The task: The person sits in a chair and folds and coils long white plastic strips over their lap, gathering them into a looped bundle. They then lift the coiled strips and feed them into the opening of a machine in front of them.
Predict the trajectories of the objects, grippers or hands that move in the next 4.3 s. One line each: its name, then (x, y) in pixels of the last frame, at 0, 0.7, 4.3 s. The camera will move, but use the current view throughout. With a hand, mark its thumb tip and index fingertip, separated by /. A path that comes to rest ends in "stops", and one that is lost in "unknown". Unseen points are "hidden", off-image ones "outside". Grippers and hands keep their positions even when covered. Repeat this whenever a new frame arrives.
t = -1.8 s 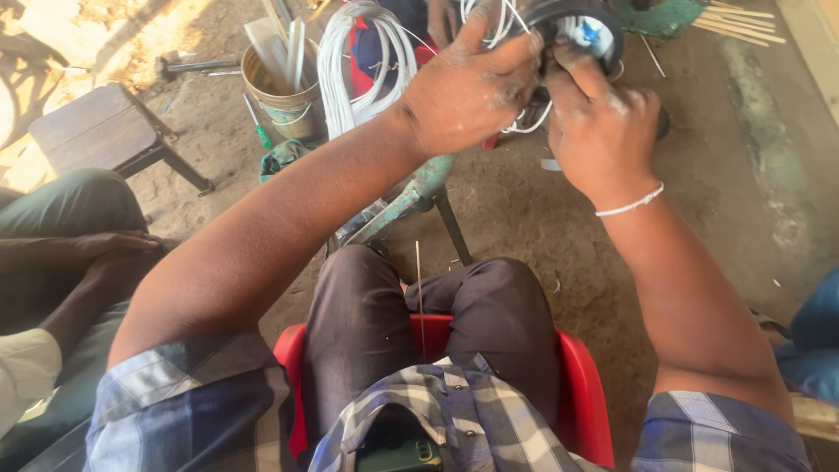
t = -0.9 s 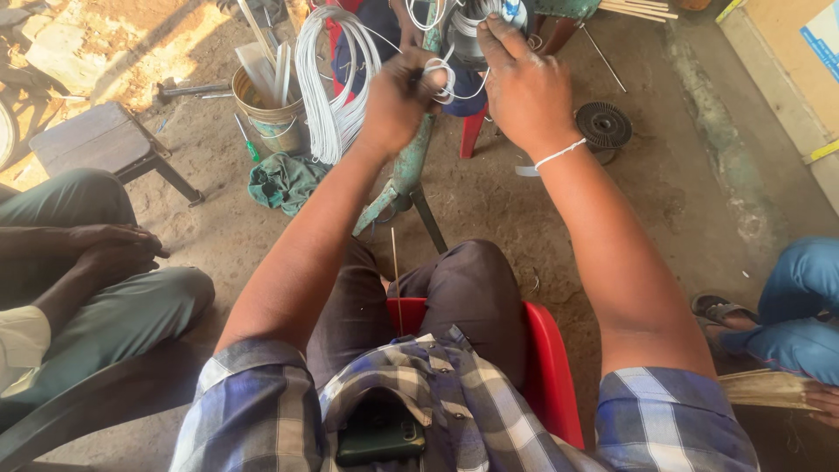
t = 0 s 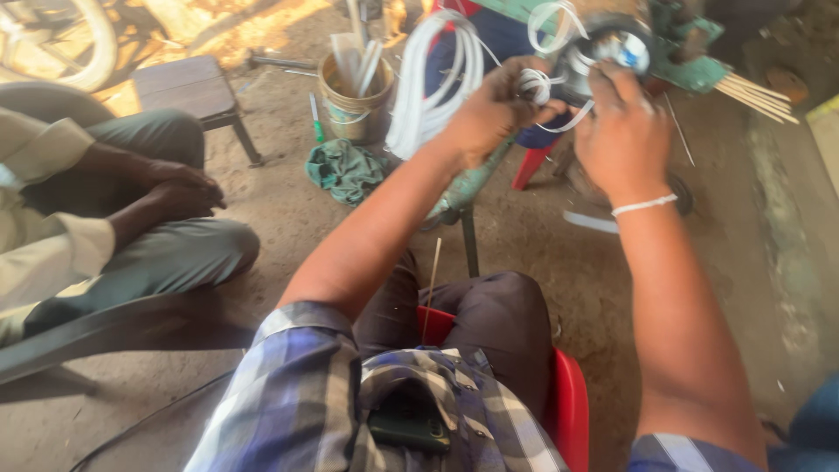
left hand: (531, 111)/(546, 73) (528, 85)/(545, 56) unknown

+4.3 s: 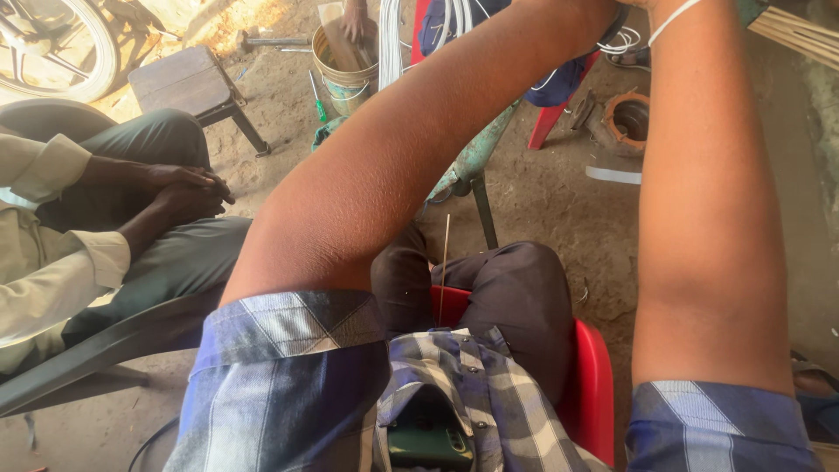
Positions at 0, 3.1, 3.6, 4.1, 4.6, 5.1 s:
white wire coil with knotted tie: hidden hidden (426, 23) (452, 169) (502, 197) (501, 195)
white wire coil: (424, 50) (424, 50) (424, 50) (424, 50) (426, 42) (410, 36)

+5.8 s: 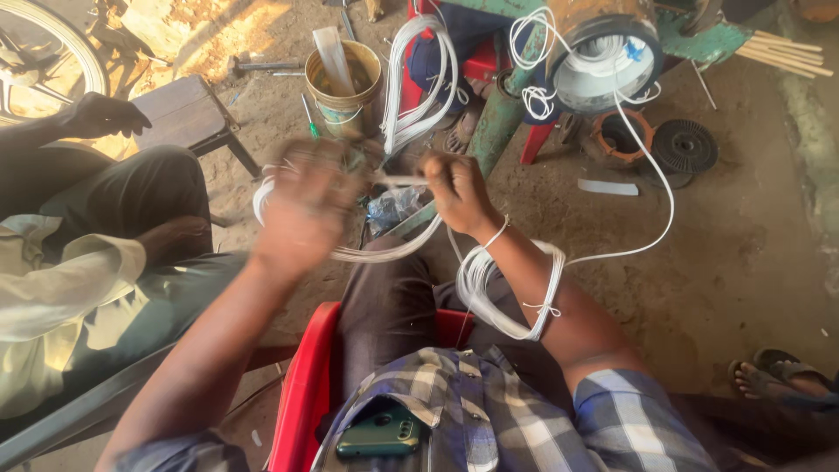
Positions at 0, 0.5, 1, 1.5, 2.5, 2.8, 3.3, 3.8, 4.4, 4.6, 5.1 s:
white wire coil with knotted tie: (509, 288) (510, 302) (515, 296) (511, 303) (538, 317) (541, 323) (529, 333) (546, 335) (550, 334) (560, 332) (552, 339)
white wire coil: (347, 212) (382, 232) (365, 236) (353, 241) (401, 257) (410, 243) (384, 269) (408, 275) (435, 252) (420, 274) (414, 281)
left hand: (344, 191)/(360, 158) (377, 213)/(373, 202) (356, 212)/(356, 202) (341, 228)/(361, 201) (379, 279)/(384, 282) (381, 257)/(385, 250) (399, 275)/(427, 232) (389, 298)/(401, 268) (404, 306)/(405, 294) (390, 314)/(404, 280) (366, 306)/(377, 284)
right hand: (426, 163)/(426, 182) (417, 168)/(426, 185) (401, 208)/(423, 197) (391, 221)/(401, 213) (432, 259)/(449, 245) (428, 250)/(440, 242) (436, 256)/(436, 252) (431, 292)/(436, 282) (425, 298)/(438, 278) (430, 301)/(445, 285) (440, 296)/(453, 289)

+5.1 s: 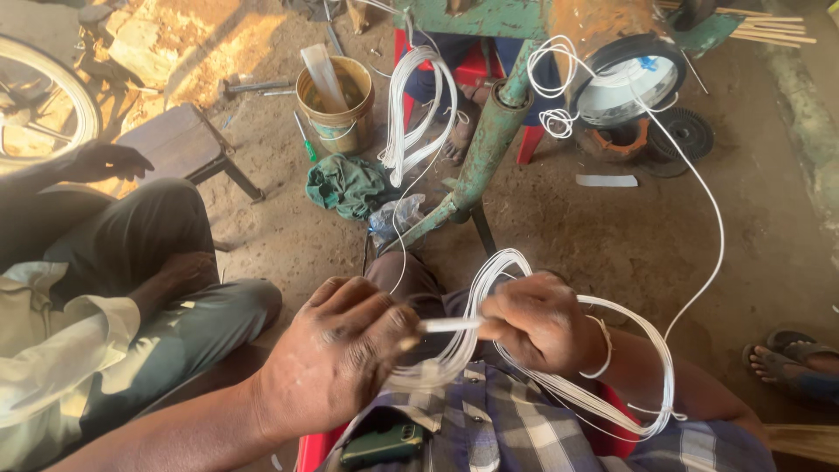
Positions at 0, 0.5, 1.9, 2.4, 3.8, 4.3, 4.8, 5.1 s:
white wire coil with knotted tie: (596, 364) (613, 368) (617, 367) (625, 374) (621, 383) (663, 389) (607, 359) (595, 352)
white wire coil: (456, 321) (465, 300) (451, 278) hidden (450, 290) (484, 326) (482, 222) (489, 216)
left hand: (401, 346)/(411, 322) (437, 334)/(458, 298) (461, 317)/(476, 289) (455, 340)/(469, 307) (456, 340)/(488, 300) (458, 371)/(483, 337) (459, 205)/(467, 197) (477, 166)/(475, 165)
right hand: (474, 325)/(485, 316) (479, 319)/(471, 341) (488, 304)/(488, 285) (488, 321)/(486, 345) (500, 319)/(481, 330) (536, 346)/(551, 383) (527, 209)/(512, 229) (516, 181)/(503, 202)

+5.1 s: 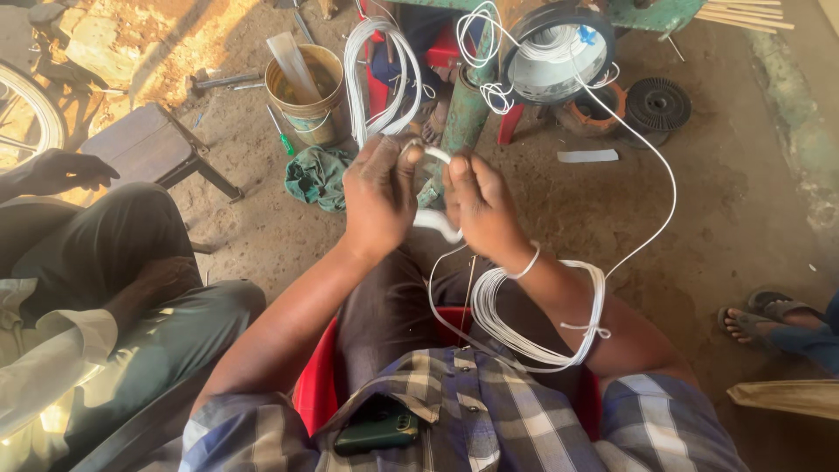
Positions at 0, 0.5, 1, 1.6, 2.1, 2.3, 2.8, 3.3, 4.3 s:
white wire coil with knotted tie: (537, 315) (516, 276) (522, 272) (497, 343) (542, 256) (539, 203) (545, 343) (528, 365) (556, 359)
white wire coil: (430, 194) (416, 134) (388, 76) (393, 141) stops
left hand: (414, 147)/(414, 146) (372, 52)/(371, 60) (365, 24)/(342, 17) (516, 332)/(548, 339) (630, 315)/(663, 307) (721, 282)/(741, 259) (588, 283)/(608, 255) (566, 310)/(585, 307) (588, 333)/(558, 343)
right hand: (456, 159)/(448, 181) (436, 103)/(438, 117) (416, 153)/(420, 141) (361, 292)/(350, 274) (594, 199)/(584, 173) (702, 220)/(695, 182) (658, 275)/(633, 253) (605, 318)/(593, 301) (648, 323)/(629, 288)

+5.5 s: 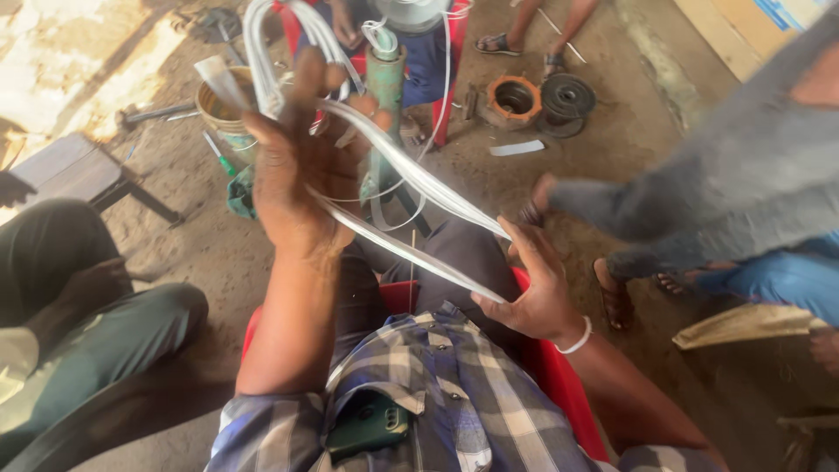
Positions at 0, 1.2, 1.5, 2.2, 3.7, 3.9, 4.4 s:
white wire coil with knotted tie: (400, 203) (405, 232) (460, 259) (474, 263) (454, 250) (456, 257) (441, 261)
left hand: (247, 122)/(316, 71) (264, 120)/(352, 122) (434, 202)/(458, 209) (474, 195)/(466, 196) (419, 186)/(421, 199) (412, 188)/(417, 202) (382, 175)/(391, 194)
right hand: (478, 293)/(505, 218) (468, 313)/(484, 269) (480, 262)/(457, 250) (491, 218)/(488, 201) (435, 209)/(427, 198) (433, 209)/(426, 198) (425, 207)/(429, 213)

